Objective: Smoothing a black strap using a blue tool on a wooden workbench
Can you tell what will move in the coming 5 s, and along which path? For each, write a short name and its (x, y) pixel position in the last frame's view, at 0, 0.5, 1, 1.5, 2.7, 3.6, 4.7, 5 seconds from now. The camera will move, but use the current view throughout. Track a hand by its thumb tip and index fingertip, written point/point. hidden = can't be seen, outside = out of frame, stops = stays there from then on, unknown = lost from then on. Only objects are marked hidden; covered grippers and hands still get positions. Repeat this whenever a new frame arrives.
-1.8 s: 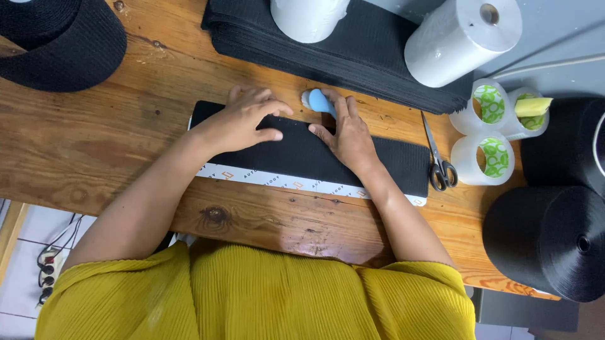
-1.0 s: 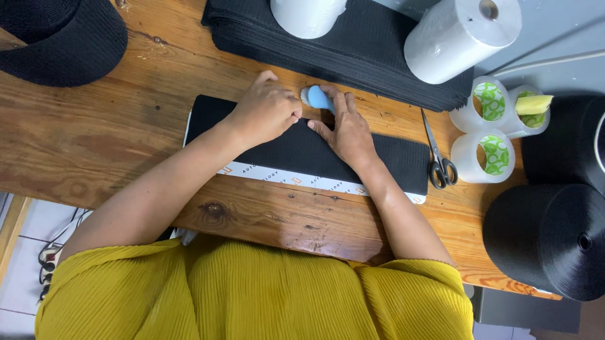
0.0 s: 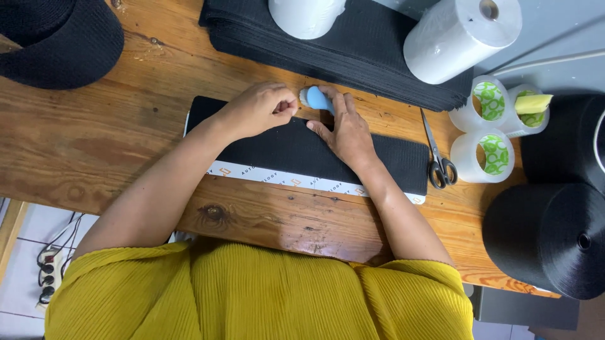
left hand: (291, 114)/(287, 113) (292, 120)/(284, 122) (294, 121)/(286, 117) (292, 117)/(283, 119) (292, 118)/(290, 117) (291, 101)/(288, 107) (295, 112)/(290, 116) (289, 99)/(282, 106)

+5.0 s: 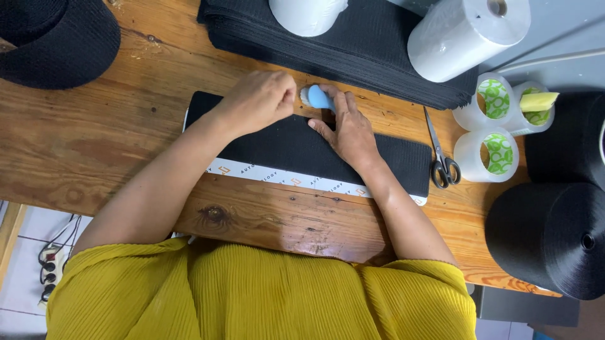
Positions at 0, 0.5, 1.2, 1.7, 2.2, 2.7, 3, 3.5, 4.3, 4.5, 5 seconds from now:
light blue brush: (320, 98) (321, 99) (314, 107) (318, 99) (309, 111) (309, 112) (309, 115) (310, 115) (305, 119) stops
left hand: (290, 98)/(282, 104) (280, 150)/(280, 108) stops
right hand: (309, 122)/(323, 86) (312, 114)/(322, 86) (313, 118)/(316, 100) (316, 108)/(320, 90) (306, 119)/(311, 104) (305, 122)/(309, 110) (309, 126)/(313, 113) (310, 124)/(314, 111) (303, 127)/(308, 111) (304, 126)/(309, 112) (299, 127)/(300, 112)

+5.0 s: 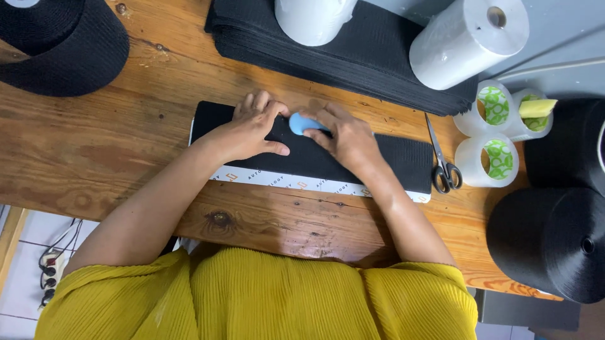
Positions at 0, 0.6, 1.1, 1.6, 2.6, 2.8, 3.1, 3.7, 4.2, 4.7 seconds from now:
light blue brush: (306, 124) (316, 123) (305, 123) (314, 123) (316, 113) (311, 119) (317, 117) (322, 102) stops
left hand: (287, 153)/(282, 118) (289, 152)/(284, 118) (288, 153)/(283, 117) (289, 153)/(283, 117) (288, 153)/(283, 118) (288, 153)/(283, 118) (288, 153)/(283, 118) (284, 133)/(284, 116) (293, 121)/(287, 124) (307, 110)/(299, 119)
right hand: (305, 133)/(306, 118) (314, 132)/(316, 116) (302, 132)/(306, 117) (315, 131)/(318, 117) (311, 122)/(317, 103) (304, 131)/(312, 115) (311, 127)/(319, 114) (322, 123)/(327, 95) (321, 124)/(324, 94) (322, 124)/(322, 96)

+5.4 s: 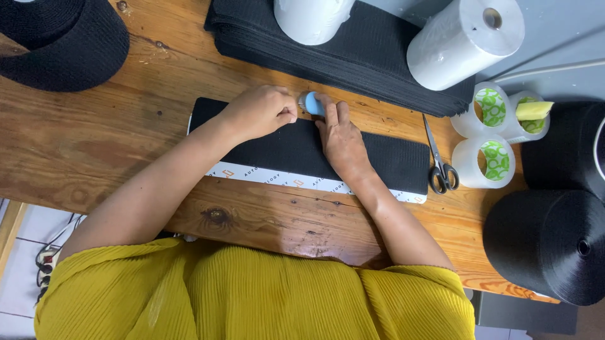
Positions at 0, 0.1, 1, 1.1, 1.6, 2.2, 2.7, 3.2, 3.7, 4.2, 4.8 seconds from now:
light blue brush: (315, 104) (315, 104) (314, 104) (314, 104) (314, 104) (314, 104) (314, 104) (315, 110) (308, 113) (305, 119) (316, 105)
left hand: (290, 116)/(284, 119) (290, 116)/(281, 119) (298, 115)/(293, 117) (296, 117)/(289, 116) (293, 115)/(284, 122) (300, 109)/(292, 119) (290, 99)/(283, 100) (278, 161)/(274, 106) (278, 162)/(273, 115) stops
right hand: (319, 123)/(319, 95) (319, 123)/(319, 95) (319, 124)/(318, 96) (319, 123)/(318, 95) (319, 123)/(319, 95) (320, 123)/(318, 96) (319, 122)/(318, 96) (313, 117)/(318, 98) (299, 122)/(311, 111) (298, 126)/(308, 112) (310, 113)/(321, 102)

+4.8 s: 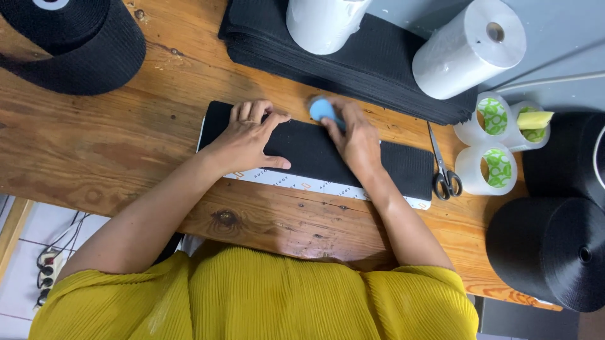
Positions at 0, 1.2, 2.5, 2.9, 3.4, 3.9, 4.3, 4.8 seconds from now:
light blue brush: (325, 111) (310, 120) (317, 115) (322, 108) (319, 112) (313, 142) (317, 128) (310, 141)
black strap with white printed backing: (316, 156) (326, 160) stops
left hand: (289, 167)/(284, 121) (288, 182)/(297, 109) (281, 181)/(283, 139) (282, 179)/(280, 136) (282, 183)/(280, 136) (278, 171)/(281, 133) (273, 172)/(285, 107) (275, 173)/(288, 105)
right hand: (319, 119)/(330, 108) (306, 127)/(317, 115) (314, 123)/(320, 107) (321, 118)/(326, 100) (320, 121)/(324, 100) (315, 152)/(312, 128) (315, 139)/(318, 116) (311, 150)/(306, 123)

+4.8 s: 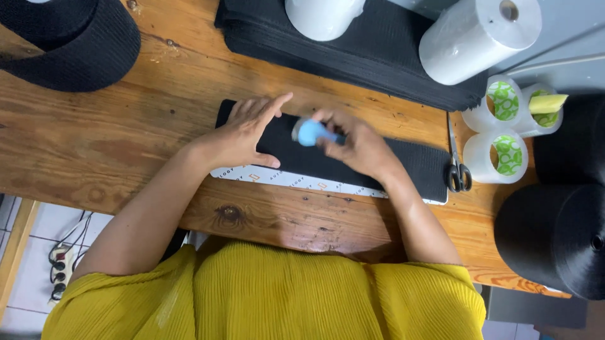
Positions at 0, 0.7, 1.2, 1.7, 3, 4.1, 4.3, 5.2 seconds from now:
light blue brush: (314, 133) (320, 112) (314, 119) (313, 123) (322, 119) (316, 145) (319, 124) (315, 133)
left hand: (279, 167)/(289, 96) (278, 168)/(288, 99) (279, 164)/(288, 99) (278, 167)/(289, 101) (281, 171)/(290, 103) (281, 173)/(292, 106) stops
right hand: (314, 142)/(309, 115) (322, 123)/(322, 98) (315, 131)/(315, 109) (315, 134)/(313, 112) (323, 130)/(320, 104) (319, 153)/(307, 130) (320, 134)/(317, 114) (317, 141)/(311, 119)

